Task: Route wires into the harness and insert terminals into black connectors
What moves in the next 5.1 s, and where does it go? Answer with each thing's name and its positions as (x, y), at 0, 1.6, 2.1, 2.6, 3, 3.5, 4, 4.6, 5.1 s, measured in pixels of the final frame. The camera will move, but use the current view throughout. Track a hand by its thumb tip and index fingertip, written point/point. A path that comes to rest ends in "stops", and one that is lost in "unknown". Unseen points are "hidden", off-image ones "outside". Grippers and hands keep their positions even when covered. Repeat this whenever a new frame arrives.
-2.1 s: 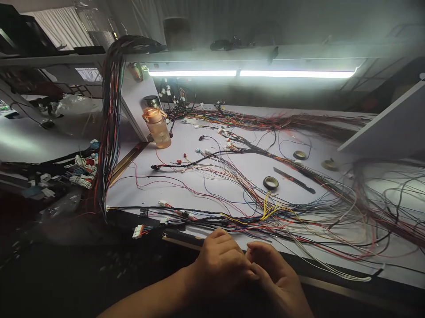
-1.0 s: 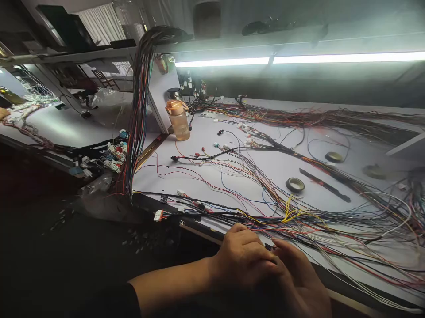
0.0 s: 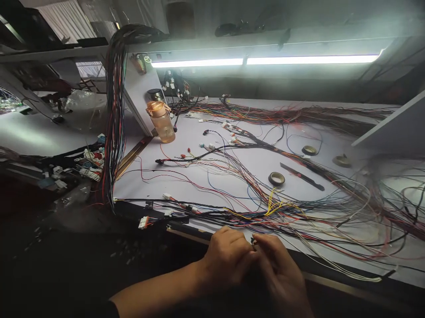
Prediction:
black connector with thin lead wires: (205, 133) (205, 133) (205, 133) (186, 118) (130, 194) (132, 193) stops
left hand: (257, 257)/(251, 261) (216, 269)/(219, 259) unknown
right hand: (257, 251)/(253, 239) (225, 258)/(222, 267) (214, 136)/(216, 131) (199, 119)/(199, 116) (151, 198)/(153, 190) (221, 213)/(222, 212) (255, 205)/(248, 202) (218, 170)/(215, 171) (229, 174)/(226, 176)

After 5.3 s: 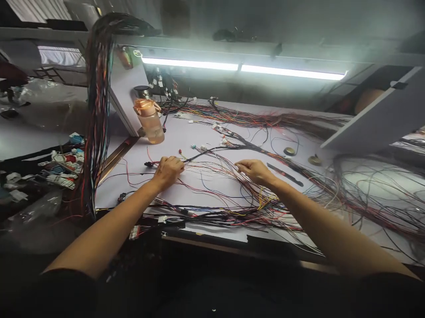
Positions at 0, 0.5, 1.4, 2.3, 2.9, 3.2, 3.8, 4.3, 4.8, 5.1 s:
single pale orange wire: hidden hidden hidden hidden hidden hidden hidden hidden (244, 179) (229, 167)
left hand: (182, 169)/(183, 172) (174, 171)/(176, 168) (180, 167)/(183, 163) (251, 185)/(248, 183) (247, 180)/(241, 179) (248, 181)/(242, 180) (247, 180)/(242, 183) (245, 180)/(240, 175) (249, 189)/(246, 185) (254, 200)/(251, 191)
right hand: (238, 167)/(234, 169) (251, 179)/(246, 178) (248, 190)/(250, 188) (255, 183)/(254, 189) (252, 182)/(251, 185) (250, 182)/(249, 185) (247, 187)/(246, 187) (249, 184)/(249, 188) (244, 174)/(240, 172) (217, 157)/(216, 156)

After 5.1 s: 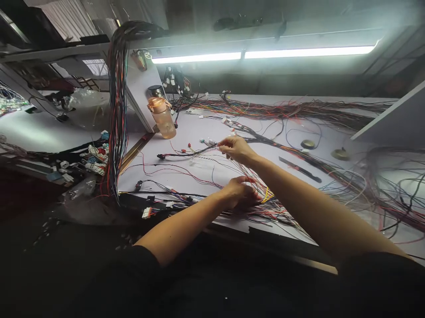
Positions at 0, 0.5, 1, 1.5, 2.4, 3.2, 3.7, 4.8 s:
bunch of thin red and dark wires: (186, 172) (186, 172) (186, 172) (186, 172) (179, 170) (194, 177) (194, 177) (187, 178)
single pale orange wire: (232, 159) (251, 157) (256, 162) (251, 157) stops
left hand: (256, 192)/(255, 183) (210, 151)/(214, 149) (165, 148)/(172, 149) (126, 113)/(144, 118) (151, 163)/(147, 158) (203, 142)/(205, 142) (210, 142)/(207, 147) (168, 175)/(168, 163)
right hand: (221, 149)/(220, 148) (246, 130)/(247, 132) (255, 137)/(255, 136) (220, 183)/(219, 189) (230, 175)/(228, 178) (219, 170)/(219, 172) (222, 158)/(223, 164) (212, 188)/(211, 181)

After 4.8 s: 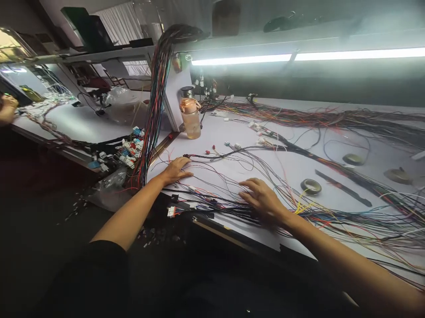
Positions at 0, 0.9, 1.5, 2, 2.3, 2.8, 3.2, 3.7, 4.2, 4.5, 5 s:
bunch of thin red and dark wires: (212, 179) (216, 180) (217, 178) (220, 175) (216, 171) (199, 162) (211, 173) (204, 173) (204, 174) (222, 178) (221, 178)
left hand: (193, 173)/(193, 162) (184, 176)/(189, 165) (185, 165)/(185, 166) (182, 160)/(184, 159) (183, 163)/(185, 163) (184, 154)/(189, 155) (194, 169)/(193, 172) (179, 167)/(176, 169) (182, 166)/(181, 164) (206, 174)/(206, 169) (207, 176)/(210, 170)
right hand: (240, 193)/(238, 185) (255, 194)/(257, 198) (258, 195)/(260, 197) (264, 199)/(266, 200) (252, 191)/(257, 179) (207, 172)/(207, 176) (229, 179)/(229, 182) (233, 194)/(232, 187) (316, 192)/(307, 185) (324, 217)/(316, 205) (327, 233)/(321, 220)

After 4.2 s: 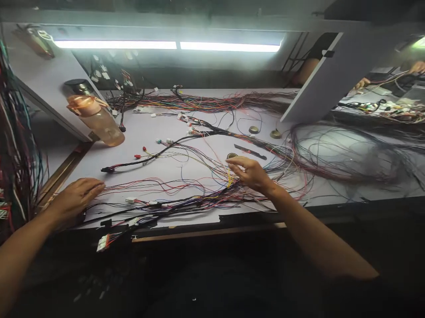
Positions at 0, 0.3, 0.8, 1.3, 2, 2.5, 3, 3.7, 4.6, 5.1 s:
black taped harness branch with plug: (131, 163) (131, 163) (131, 163) (131, 163) (131, 163) (131, 163) (131, 163) (131, 163) (121, 147) (132, 147)
bunch of thin red and dark wires: (139, 185) (159, 183) (158, 184) (158, 184) (127, 194) (133, 191) (161, 188) (176, 186) (158, 182) (158, 182)
left hand: (101, 189)/(103, 186) (136, 187)/(139, 180) (138, 188)/(143, 180) (139, 186)/(141, 180) (105, 212)/(112, 202) (135, 219)/(139, 208) (134, 219)/(138, 208) (161, 195)/(165, 190) (137, 144)/(139, 144) (143, 149)/(146, 143)
right hand: (229, 167)/(224, 163) (241, 183)/(235, 176) (245, 193)/(240, 186) (221, 180)/(216, 178) (152, 188)/(150, 182) (161, 182)/(164, 183) (196, 179)/(199, 183) (207, 168)/(205, 168) (257, 157)/(251, 157) (251, 159)/(246, 159)

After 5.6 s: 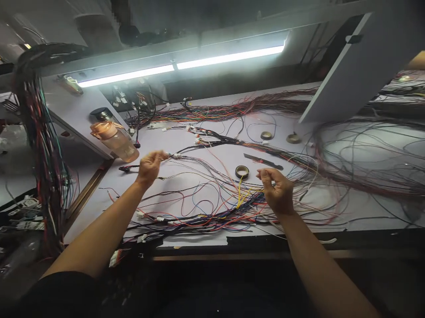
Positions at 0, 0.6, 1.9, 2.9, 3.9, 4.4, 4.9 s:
black taped harness branch with plug: (146, 163) (145, 169) (141, 170) stops
bunch of thin red and dark wires: (169, 193) (169, 193) (169, 193) (164, 200) (152, 192) (159, 196) (164, 198)
left hand: (164, 154)/(168, 158) (173, 164)/(174, 161) (206, 207)/(209, 196) (152, 185)/(156, 187) (146, 196)/(145, 196) (157, 203)/(158, 196) (177, 216)/(178, 214)
right hand: (264, 173)/(258, 173) (252, 176)/(249, 178) (228, 188)/(229, 189) (232, 199)/(233, 197) (233, 200)/(233, 198) (243, 195)/(243, 195) (264, 190)/(265, 196)

